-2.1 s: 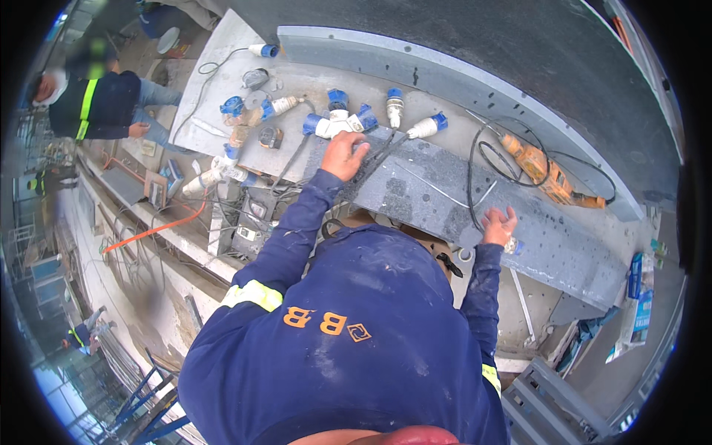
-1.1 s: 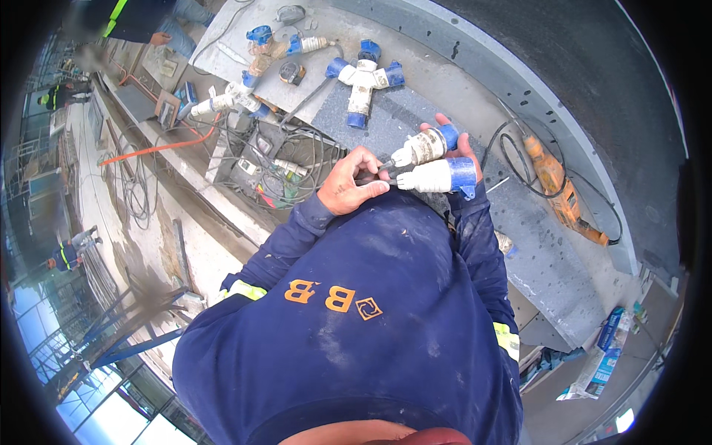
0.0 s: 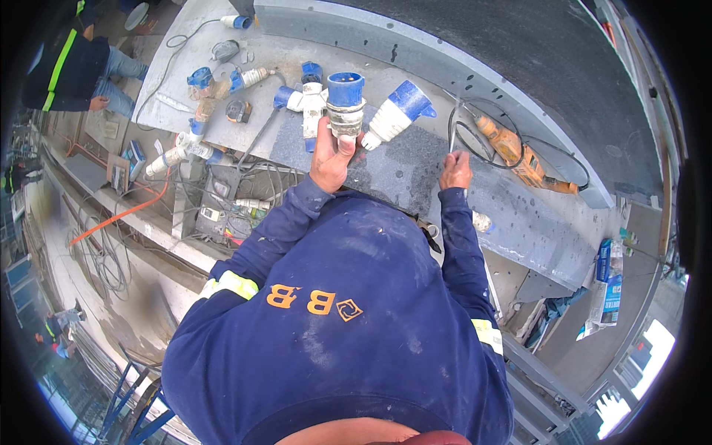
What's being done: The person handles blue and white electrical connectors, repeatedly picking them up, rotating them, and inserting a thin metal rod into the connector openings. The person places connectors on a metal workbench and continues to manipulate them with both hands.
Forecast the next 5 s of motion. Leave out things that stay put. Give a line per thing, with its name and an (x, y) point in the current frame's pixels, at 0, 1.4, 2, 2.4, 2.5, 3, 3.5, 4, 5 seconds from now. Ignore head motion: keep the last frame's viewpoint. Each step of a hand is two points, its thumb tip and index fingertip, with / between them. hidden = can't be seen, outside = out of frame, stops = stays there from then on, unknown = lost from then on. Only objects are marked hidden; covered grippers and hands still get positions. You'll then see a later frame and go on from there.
blue and white pin plug: (345, 105) (360, 159) (369, 151) (374, 146) (377, 144) (398, 167) (404, 182) (388, 191) (388, 173)
thin bent metal rod: (453, 141) (482, 141) (476, 117) (479, 112) (477, 107) (472, 133) (491, 181) (487, 190) (493, 188)
left hand: (346, 140)/(348, 118) (376, 159)/(356, 132) (380, 154)/(362, 126) (380, 150)/(364, 123) (382, 151)/(368, 124) (402, 193)/(397, 162) (405, 211)/(393, 177) (391, 214)/(372, 178) (385, 206)/(393, 174)
right hand: (451, 155)/(452, 156) (453, 135)/(499, 126) (430, 115)/(467, 101) (437, 107)/(468, 94) (438, 106)/(467, 92) (463, 132)/(487, 129) (511, 188)/(515, 184) (514, 171)/(476, 179) (506, 209)/(468, 175)

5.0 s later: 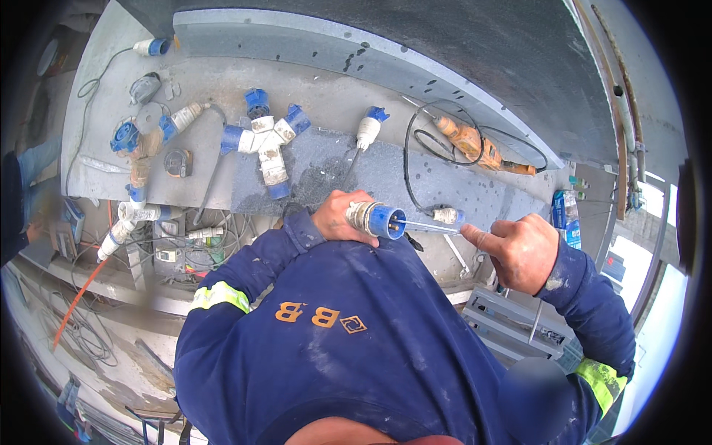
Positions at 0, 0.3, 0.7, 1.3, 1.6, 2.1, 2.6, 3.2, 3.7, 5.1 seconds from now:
blue and white pin plug: (377, 219) (376, 207) (373, 199) (377, 199) (381, 224) (369, 234) (379, 235) (391, 229) stops
thin bent metal rod: (489, 236) (506, 223) (505, 222) (495, 208) (507, 255) (502, 288) (491, 254) (514, 196) (512, 253) (518, 240)
left hand: (376, 247)/(377, 212) (381, 232)/(377, 196) (380, 226)/(370, 190) (376, 226)/(381, 187) (382, 247)/(403, 209) (381, 256)/(391, 217) (389, 251)/(399, 225) (387, 240)/(412, 222) (394, 241)/(409, 220) (398, 247)/(402, 214)
right hand: (502, 253)/(468, 228) (507, 227)/(487, 194) (505, 227)/(497, 223) (508, 218)/(511, 216) (521, 271)/(515, 259) (512, 312)/(503, 283) (509, 261)/(509, 249) (556, 226)/(571, 185) (598, 209)/(589, 206) (564, 197)/(507, 162)

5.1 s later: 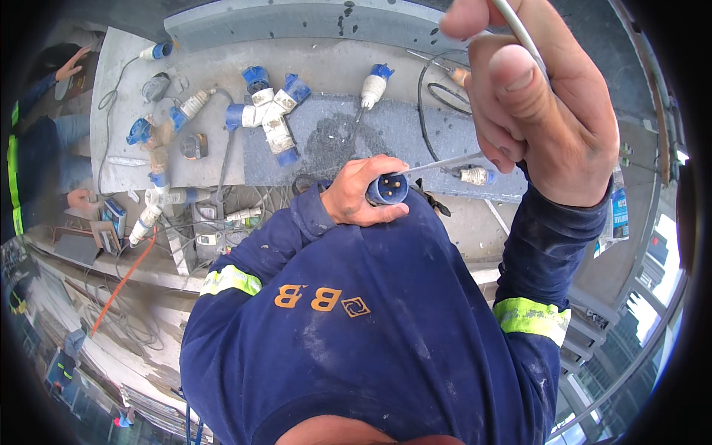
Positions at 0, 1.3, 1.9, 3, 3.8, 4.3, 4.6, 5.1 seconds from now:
blue and white pin plug: (387, 188) (389, 168) (380, 167) (379, 161) (378, 158) (380, 159) (378, 157) (378, 182)
thin bent metal rod: (489, 154) (489, 85) (479, 76) (461, 67) (467, 68) (472, 67) (473, 68) (541, 131)
left hand: (404, 207)/(402, 167) (407, 177)/(398, 146) (404, 183)/(386, 144) (404, 180)/(383, 137) (404, 176)/(385, 136) (406, 176)/(385, 137) (404, 175)/(383, 137) (396, 192)/(390, 154)
right hand: (528, 48)/(453, 49) (504, 59)/(521, 52) (483, 60)/(490, 56) (437, 67)/(432, 45) (441, 73)/(445, 37) (449, 70)/(450, 51) (454, 71)/(452, 45) (548, 128)/(551, 105)

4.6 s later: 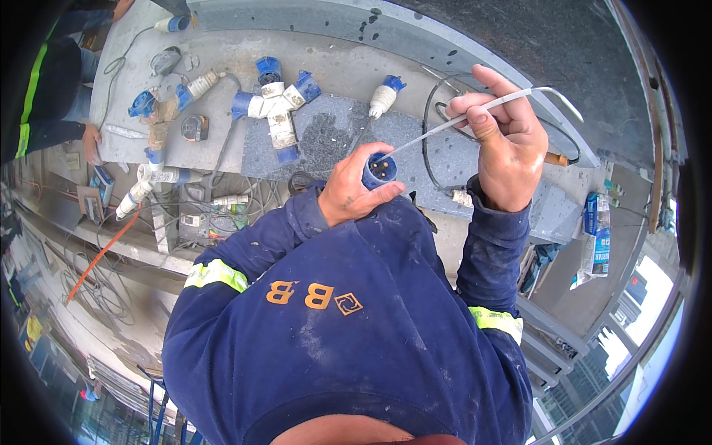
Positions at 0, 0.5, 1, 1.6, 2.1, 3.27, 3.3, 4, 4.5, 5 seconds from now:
blue and white pin plug: (379, 170) (377, 194) (380, 189) (380, 189) (389, 194) (383, 204) (382, 205) (381, 188) (379, 182) (376, 179)
thin bent metal rod: (489, 105) (542, 177) (528, 197) (525, 192) (517, 176) (511, 214) (510, 215) (519, 185) (513, 193) (514, 194)
left hand: (402, 191)/(387, 151) (391, 205)/(393, 170) (394, 200)/(393, 164) (396, 198)/(395, 164) (405, 210)/(406, 183) (401, 212)/(402, 183) (400, 212)/(401, 185) (402, 197)/(400, 173) (405, 194)/(395, 160) (402, 189)/(390, 159)
right hand: (471, 104)/(474, 78) (549, 176)/(556, 154) (489, 191)/(515, 181) (489, 188)/(514, 177) (475, 178)/(489, 170) (584, 154)/(547, 102) (582, 153)/(543, 101) (545, 186)/(531, 123) (513, 187)/(533, 159) (496, 183)/(506, 182)

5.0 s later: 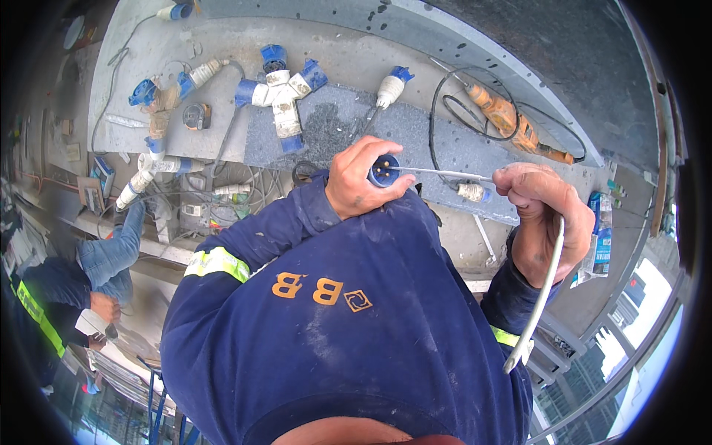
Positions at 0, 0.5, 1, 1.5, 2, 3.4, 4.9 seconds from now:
blue and white pin plug: (384, 170) (386, 182) (394, 191) (394, 190) (398, 187) (393, 204) (400, 184)
thin bent metal rod: (528, 191) (539, 220) (531, 223) (531, 215) (541, 201) (498, 230) (528, 237)
left hand: (410, 182)/(399, 150) (408, 198)/(408, 164) (413, 206)/(415, 174) (413, 205)/(415, 174) (420, 187)/(417, 185) (406, 204)/(409, 189) (417, 196)/(416, 188)
right hand: (510, 180)/(520, 179) (527, 244)/(549, 237) (513, 277)/(530, 248) (515, 266)/(528, 237) (556, 205)/(548, 178) (516, 248)/(500, 227) (541, 323)/(548, 260)

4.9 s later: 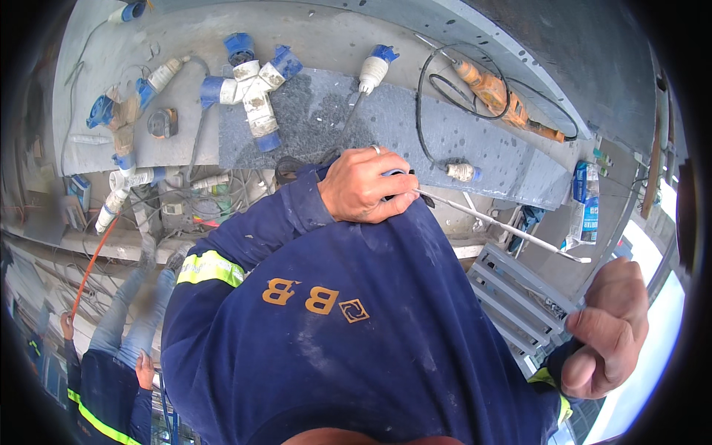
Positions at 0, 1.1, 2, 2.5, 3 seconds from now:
blue and white pin plug: (394, 184) (391, 206) (398, 198) (396, 192) (383, 197)
thin bent metal rod: (528, 238) (521, 252) (528, 232) (531, 248) (521, 265)
left hand: (412, 196)/(411, 188) (410, 210)/(410, 199) (420, 205)/(415, 193) (422, 215)/(420, 169) (390, 226)/(396, 184)
right hand: (543, 362)/(555, 295) (611, 214)/(593, 238) (614, 265)/(563, 218) (624, 220)/(601, 168) (628, 229)/(601, 209)

